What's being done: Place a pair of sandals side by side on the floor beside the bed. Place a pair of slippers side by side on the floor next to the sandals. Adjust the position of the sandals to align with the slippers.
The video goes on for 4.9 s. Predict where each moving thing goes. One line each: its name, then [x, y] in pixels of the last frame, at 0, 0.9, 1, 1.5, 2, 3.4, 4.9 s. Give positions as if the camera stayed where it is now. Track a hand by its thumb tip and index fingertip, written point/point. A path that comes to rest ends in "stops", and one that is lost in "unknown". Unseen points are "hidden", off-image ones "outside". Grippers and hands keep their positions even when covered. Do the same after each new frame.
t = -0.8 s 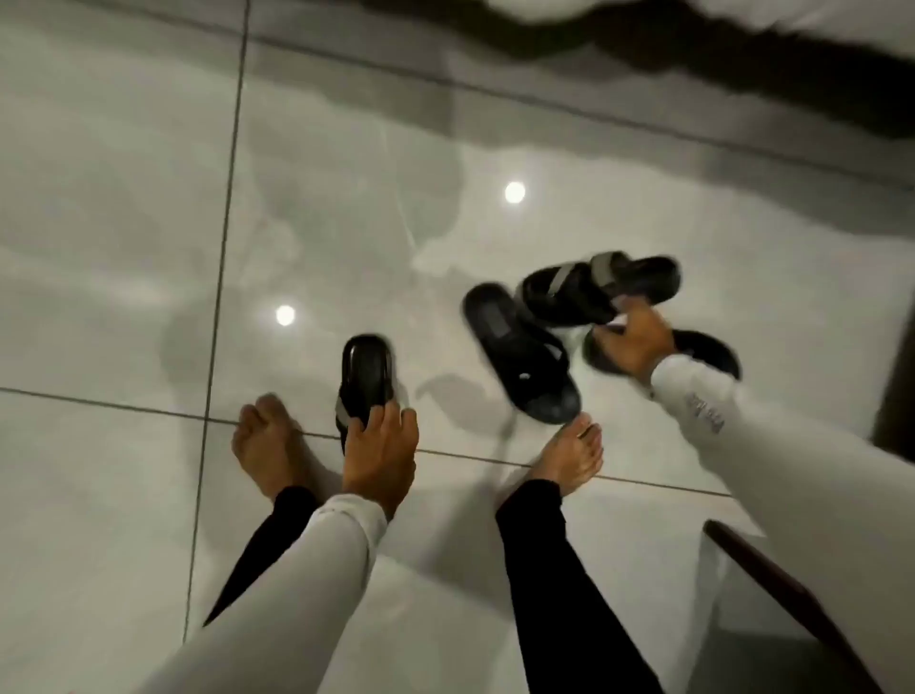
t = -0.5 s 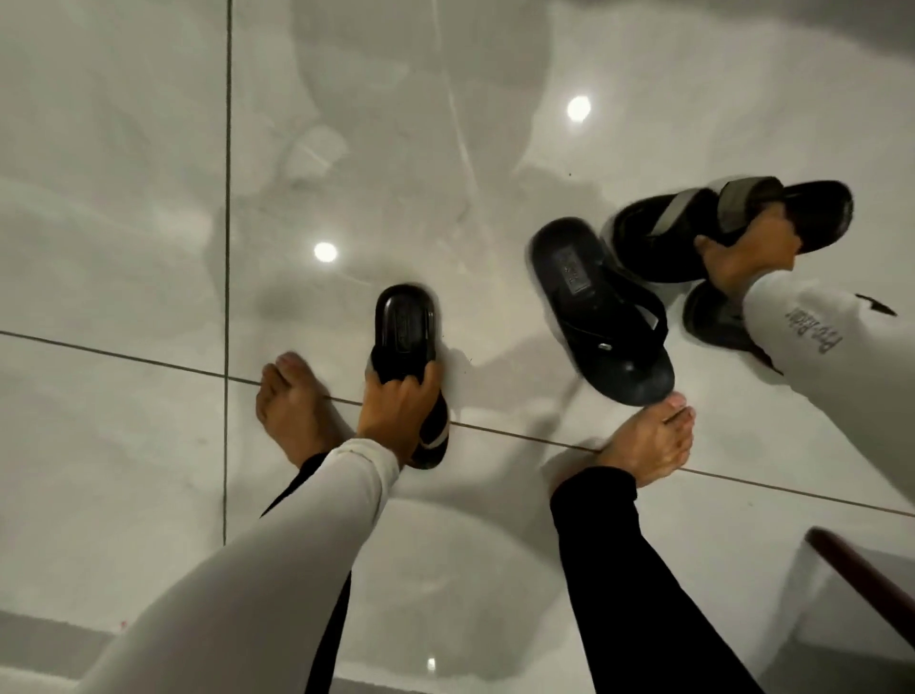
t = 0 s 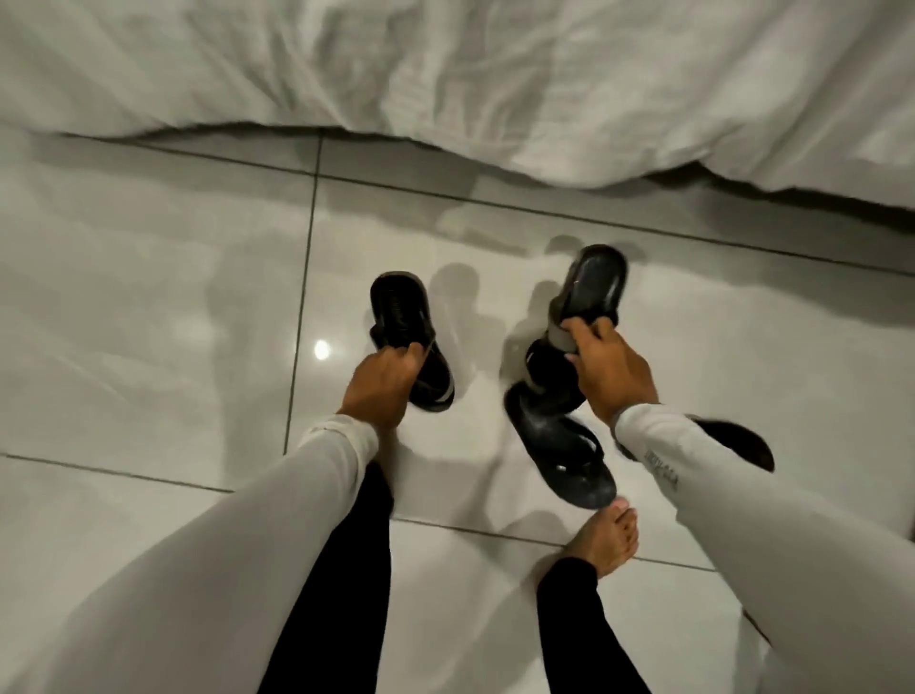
black sandal with grey straps: [412, 341] [340, 271] [338, 268] [366, 308] [366, 308] [366, 308] [339, 263]
black sandal with grey straps: [576, 328] [401, 275] stops
black flip-flop slipper: [560, 446] [560, 446] [560, 446] [560, 446] [555, 438] [673, 315] [655, 308]
black flip-flop slipper: [718, 444] [718, 444] [718, 444] [718, 444] [684, 450] [733, 329] [704, 309]
left hand: [396, 378]/[410, 357] [331, 267]/[336, 265] [340, 277]/[346, 262] [540, 446]/[529, 423] [604, 457]/[577, 437] [680, 358]/[685, 336] [355, 322]/[344, 274]
right hand: [567, 356]/[562, 325] [403, 289]/[401, 244] [423, 295]/[421, 249] [658, 460]/[670, 419] [705, 461]/[726, 454] [721, 372]/[728, 355] [435, 322]/[448, 273]

